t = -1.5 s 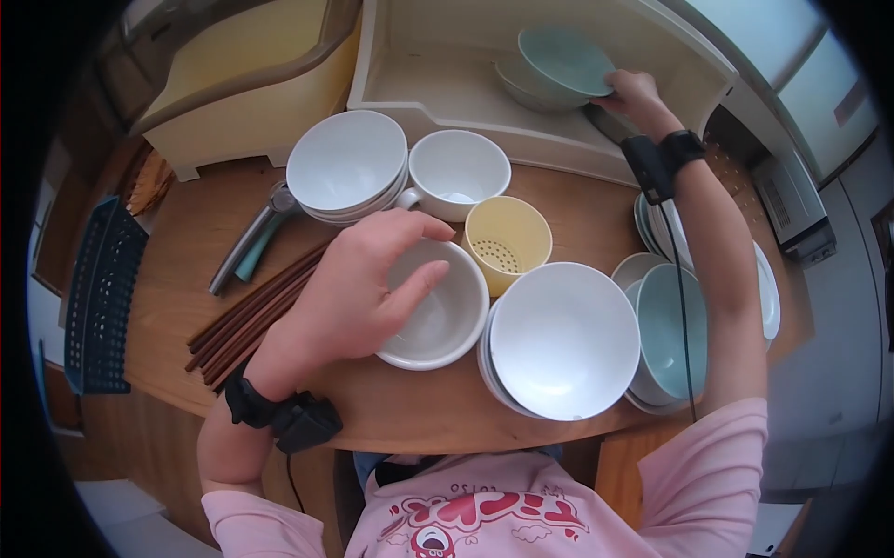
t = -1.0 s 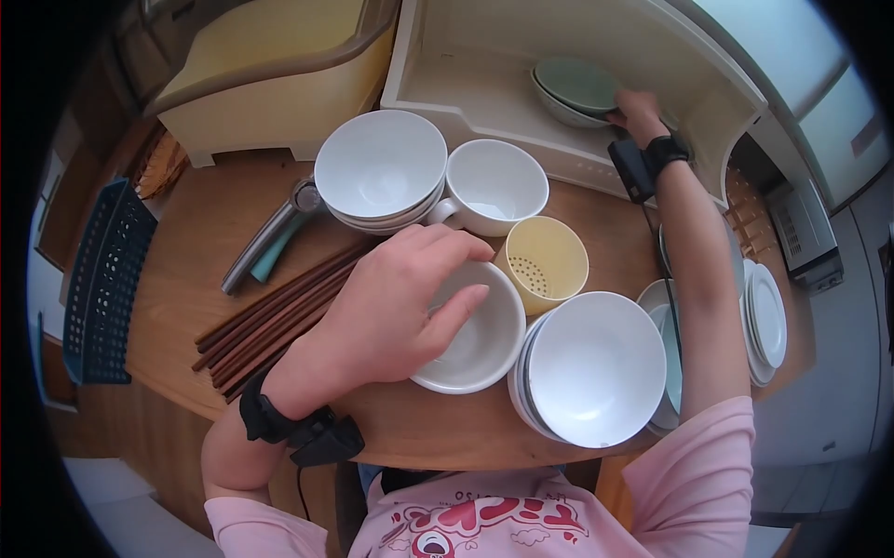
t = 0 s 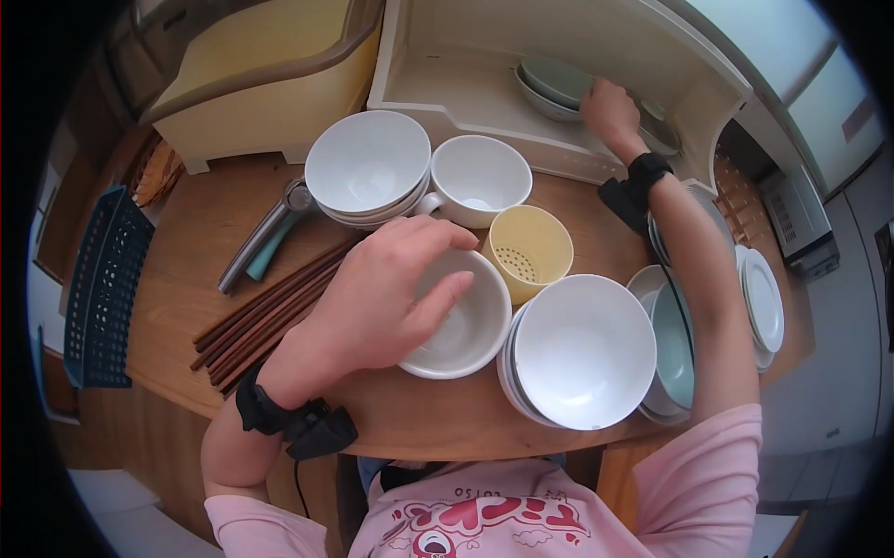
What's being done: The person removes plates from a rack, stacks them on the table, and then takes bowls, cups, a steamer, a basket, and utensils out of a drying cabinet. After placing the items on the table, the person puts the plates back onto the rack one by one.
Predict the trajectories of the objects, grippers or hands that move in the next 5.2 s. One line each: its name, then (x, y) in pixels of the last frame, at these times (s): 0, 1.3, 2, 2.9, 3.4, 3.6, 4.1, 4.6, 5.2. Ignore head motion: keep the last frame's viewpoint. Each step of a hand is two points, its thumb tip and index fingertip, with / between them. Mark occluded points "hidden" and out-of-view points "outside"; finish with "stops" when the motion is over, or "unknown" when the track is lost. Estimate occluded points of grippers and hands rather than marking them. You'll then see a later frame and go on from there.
pale green bowl: (672, 342) (672, 342) (672, 342) (687, 349) (709, 314) (713, 240) (618, 76) (571, 62) (567, 77)
right hand: (592, 94)/(598, 92) (566, 116)/(576, 118) (647, 239)/(658, 223) (685, 300)/(686, 285) (713, 265)/(722, 263) (724, 200)/(727, 203) (654, 93)/(648, 97) (606, 71)/(603, 74) (606, 87)/(603, 88)

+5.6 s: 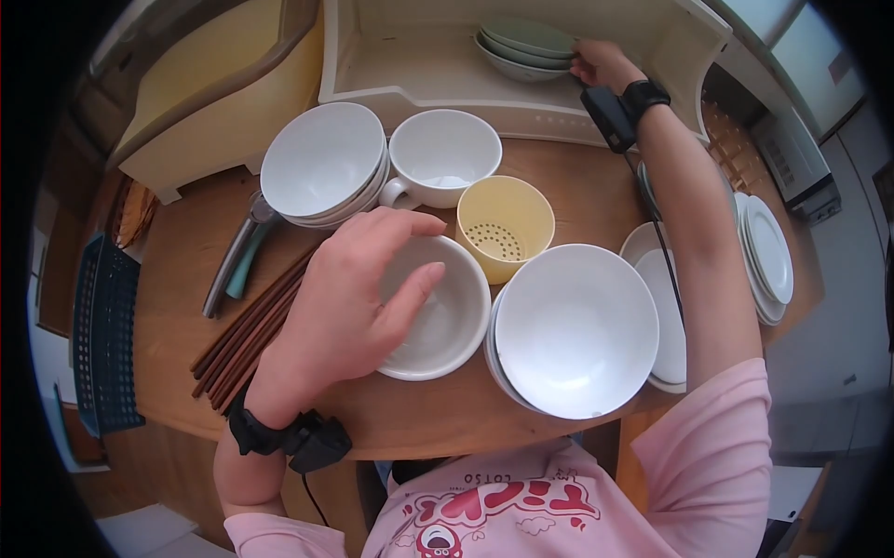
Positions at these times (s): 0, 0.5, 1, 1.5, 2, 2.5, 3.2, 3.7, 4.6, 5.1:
right hand: (573, 45)/(571, 52) (585, 32)/(599, 48) (625, 88)/(644, 102) (734, 202)/(731, 212) (704, 296)/(711, 278) (687, 329)/(698, 270) (682, 315)/(694, 267) (677, 333)/(689, 263) (683, 301)/(694, 273) (683, 295)/(695, 274)

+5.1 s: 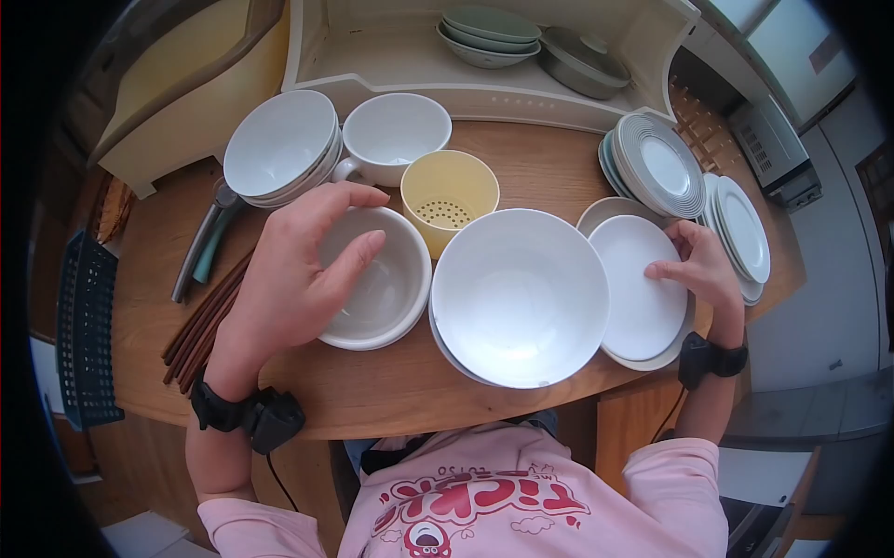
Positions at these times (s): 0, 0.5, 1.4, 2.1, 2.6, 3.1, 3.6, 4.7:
small white plate: (638, 287) (640, 289) (681, 159) (673, 161) (668, 164) (661, 155) stops
beige oval plate: (636, 283) (636, 283) (636, 283) (636, 283) (636, 283) (636, 283) (635, 287) (713, 262)
right hand: (648, 270)/(661, 249) (661, 244)/(666, 247) (725, 166)/(715, 169) (713, 167)/(711, 173) (706, 171)/(702, 178) (720, 216)/(715, 224) (675, 270)/(686, 272) (736, 221)/(716, 209)

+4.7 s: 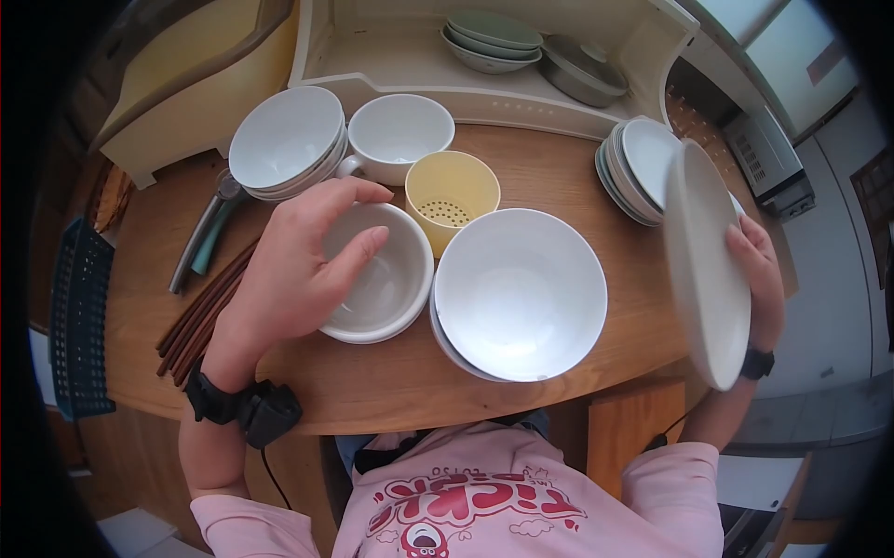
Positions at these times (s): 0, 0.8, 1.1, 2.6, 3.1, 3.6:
beige oval plate: (705, 265) (398, 38) (384, 44) (382, 50) (383, 49) (388, 54)
right hand: (728, 226)/(709, 215) (448, 34)/(446, 44) (424, 37)/(421, 47) (437, 60)/(432, 65) (433, 61)/(429, 66) (439, 58)/(435, 62)

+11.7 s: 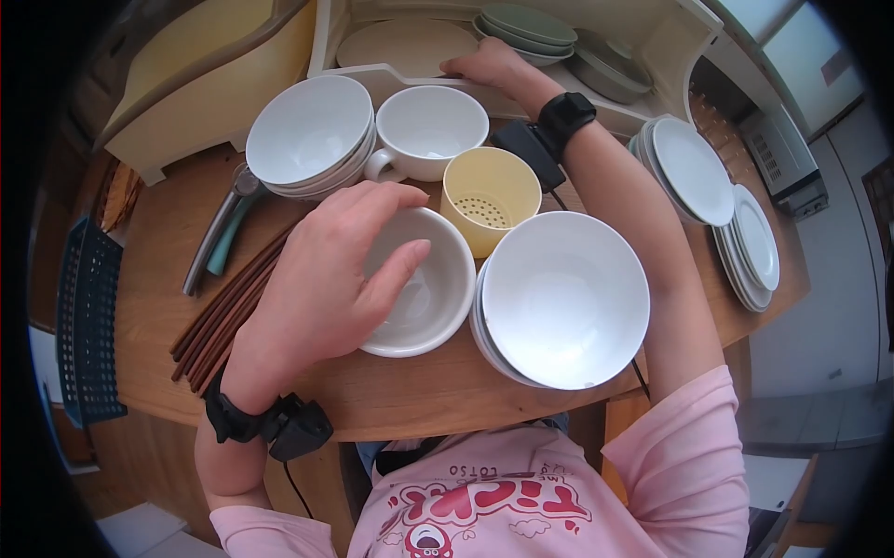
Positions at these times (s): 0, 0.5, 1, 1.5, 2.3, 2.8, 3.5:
small white plate: (693, 170) (693, 170) (693, 170) (693, 170) (692, 174) (695, 147) (441, 36)
right hand: (438, 69)/(463, 70) (438, 67)/(464, 70) (444, 64)/(470, 64) (564, 38)/(577, 28) (714, 155)/(716, 170) (727, 123)/(717, 131) (491, 18)/(486, 26)

